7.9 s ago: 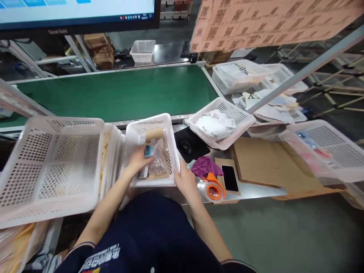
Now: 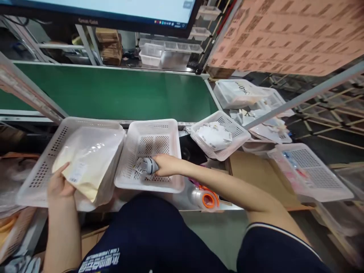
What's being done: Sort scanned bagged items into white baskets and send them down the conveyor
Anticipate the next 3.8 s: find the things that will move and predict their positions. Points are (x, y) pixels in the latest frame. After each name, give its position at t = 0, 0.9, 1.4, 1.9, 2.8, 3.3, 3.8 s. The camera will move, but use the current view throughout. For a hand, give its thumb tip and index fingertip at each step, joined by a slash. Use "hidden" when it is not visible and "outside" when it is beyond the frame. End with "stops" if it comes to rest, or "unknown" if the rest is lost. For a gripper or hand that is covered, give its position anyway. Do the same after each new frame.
grey barcode scanner: (148, 166) (173, 177) (167, 175) (146, 176) (157, 188) (194, 180) (181, 183)
flat bagged yellow item: (90, 161) (133, 141) (132, 146) (133, 136) (142, 132) (146, 161) (146, 161)
clear bag with yellow item: hidden (82, 167) (82, 167) (82, 167) (82, 167) (94, 167) (97, 164)
left hand: (72, 163)/(75, 158) (135, 132)/(134, 136) (133, 132)/(133, 131) (131, 132)/(135, 132) (139, 130)/(139, 133) (96, 153)/(89, 154) (88, 158)/(80, 162)
right hand: (158, 174)/(155, 169) (177, 188)/(170, 180) (177, 188)/(168, 175) (150, 182)/(155, 177) (171, 196)/(154, 174) (205, 187)/(185, 169) (192, 187)/(173, 176)

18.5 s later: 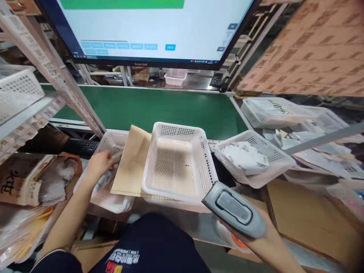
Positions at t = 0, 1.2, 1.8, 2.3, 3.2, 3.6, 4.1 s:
grey barcode scanner: (234, 210) (195, 199) (194, 197) (198, 199) (206, 203) (192, 194) (180, 172)
round blue-and-white tub: hidden (104, 174) (152, 162) (182, 146) stops
round blue-and-white tub: hidden hidden hidden (108, 175) (173, 169) stops
round blue-and-white tub: hidden hidden hidden hidden hidden (117, 153) (143, 133)
left hand: (112, 160)/(110, 160) (104, 180)/(101, 170) (146, 174)/(159, 147) (108, 181)/(106, 172) (142, 157)/(142, 143) (120, 156)/(118, 154) (135, 130)/(137, 126)
right hand: (219, 217)/(219, 202) (204, 205)/(182, 184) (202, 208)/(184, 181) unknown

